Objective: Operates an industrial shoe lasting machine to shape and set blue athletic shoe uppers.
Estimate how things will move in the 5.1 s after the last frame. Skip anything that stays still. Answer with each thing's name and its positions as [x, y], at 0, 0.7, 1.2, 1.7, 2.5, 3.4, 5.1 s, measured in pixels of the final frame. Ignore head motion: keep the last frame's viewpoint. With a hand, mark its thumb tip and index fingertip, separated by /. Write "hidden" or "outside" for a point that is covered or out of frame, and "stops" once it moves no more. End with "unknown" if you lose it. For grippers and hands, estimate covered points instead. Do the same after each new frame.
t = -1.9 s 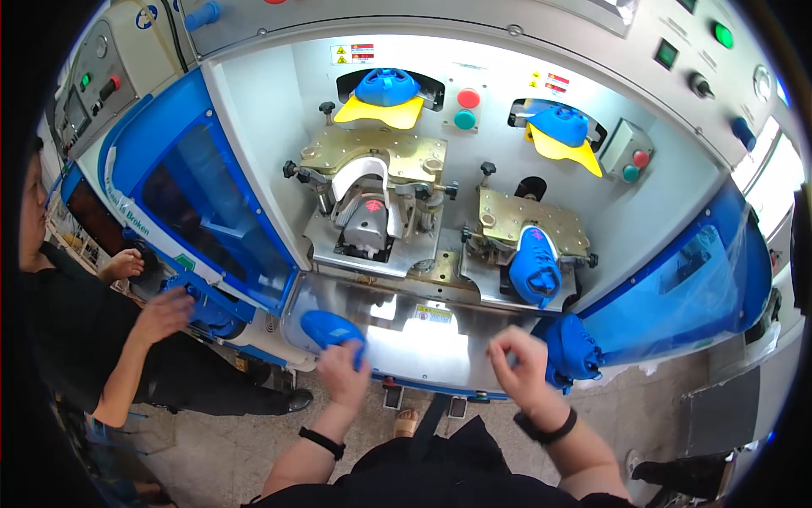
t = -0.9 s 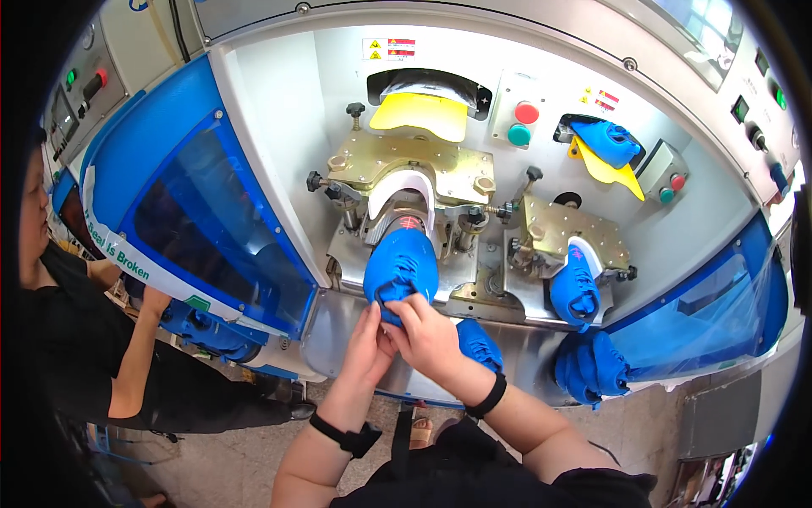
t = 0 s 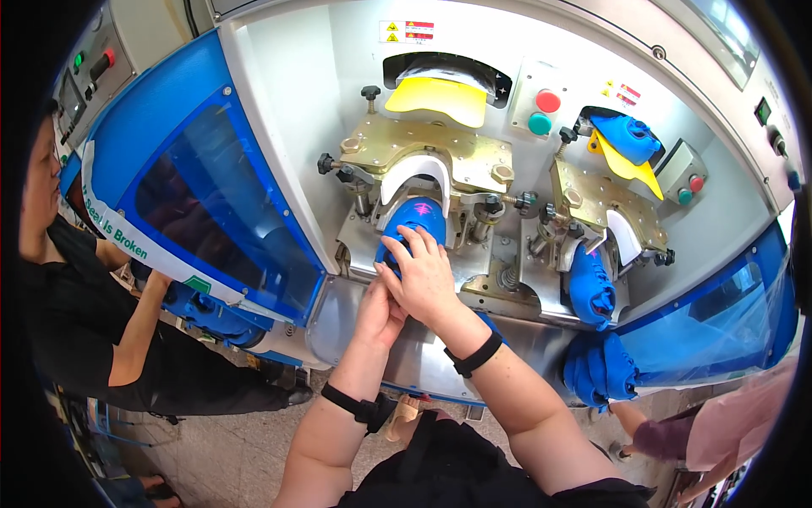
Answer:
blue shoe upper: [590, 287] [590, 287] [590, 287] [590, 287] [590, 287] [606, 295] [624, 368]
left hand: [382, 266]/[399, 259] [381, 265]/[399, 260] [382, 265]/[400, 261] [383, 269]/[400, 270] [393, 267]/[406, 269] [466, 324]/[472, 334] [467, 361]/[467, 350]
right hand: [383, 267]/[389, 239] [383, 268]/[389, 240] [383, 268]/[390, 240] [388, 271]/[392, 243] [397, 277]/[398, 244] [588, 334]/[605, 313] [582, 445]/[590, 437]

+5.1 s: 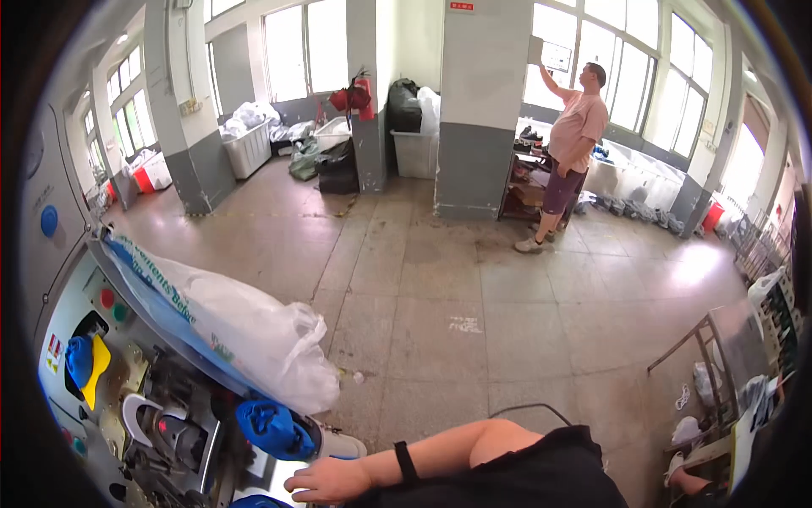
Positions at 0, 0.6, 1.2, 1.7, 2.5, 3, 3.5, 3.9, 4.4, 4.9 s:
blue shoe upper: [79, 361] [79, 361] [79, 355] [198, 452] [175, 437] [172, 432] [182, 426] [181, 429] stops
left hand: outside outside outside/[241, 503] [221, 479]/[222, 467] [193, 457]/[207, 454] [194, 455]/[208, 451] [197, 435]/[216, 433] [196, 437]/[218, 433] [205, 443]/[225, 440] [302, 503]/[268, 496]
right hand: [314, 502]/[302, 498] [276, 490]/[259, 488] [80, 355]/[80, 338] [231, 484]/[224, 473] [184, 454]/[174, 445] [184, 449]/[175, 443] [187, 430]/[180, 421] [188, 430]/[177, 422] [188, 435]/[173, 425] [202, 444]/[171, 424]

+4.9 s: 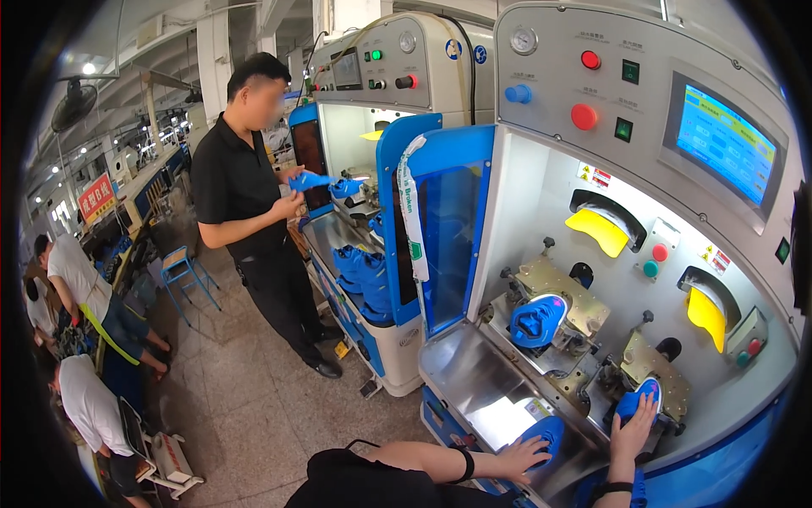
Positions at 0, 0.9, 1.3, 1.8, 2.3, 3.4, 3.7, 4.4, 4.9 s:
left hand: [527, 478]/[550, 454] [522, 467]/[534, 461] [522, 467]/[528, 461] stops
right hand: [621, 419]/[646, 395] [612, 442]/[640, 414] [596, 454]/[628, 428] stops

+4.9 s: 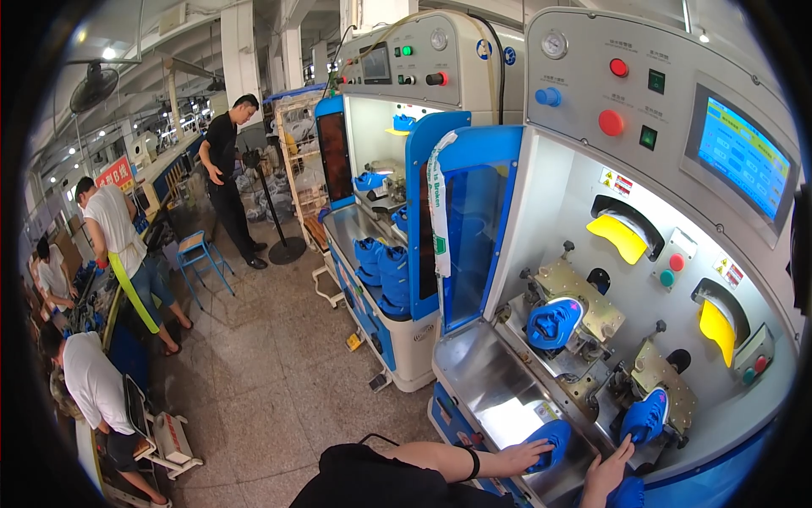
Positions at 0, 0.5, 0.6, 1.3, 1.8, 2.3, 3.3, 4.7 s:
blue shoe upper: [553, 324] [553, 324] [553, 324] [553, 324] [553, 324] [553, 324] [465, 354] [484, 387]
left hand: [525, 467]/[529, 462] [525, 466]/[529, 462] [525, 466]/[529, 463] [528, 464]/[528, 462] [524, 468]/[528, 462] [527, 465]/[528, 462] [485, 393]/[498, 375] [483, 421]/[488, 406]

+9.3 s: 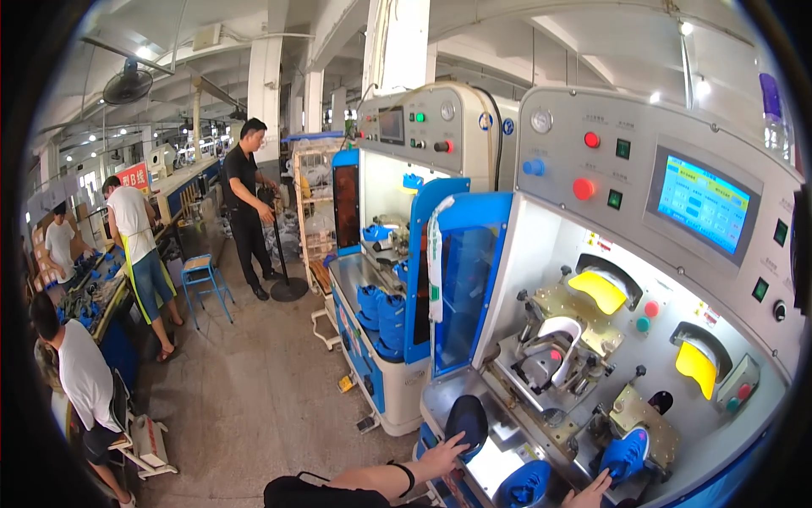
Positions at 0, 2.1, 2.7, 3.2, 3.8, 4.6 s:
blue shoe upper: [524, 484] [524, 484] [524, 484] [529, 469] outside [583, 502]
blue shoe upper: [466, 427] [470, 460] [485, 425] [487, 425] hidden hidden
blue shoe upper: [625, 455] [505, 464] [495, 445] [499, 447] hidden hidden
left hand: [453, 463]/[470, 445] [460, 458]/[455, 462] [478, 443]/[482, 450] [489, 446]/[492, 451] [568, 501]/[582, 505] [591, 478]/[593, 499]
right hand: [572, 491]/[611, 469] [489, 487]/[505, 479] [472, 474]/[487, 470] [506, 494]/[519, 491] outside outside

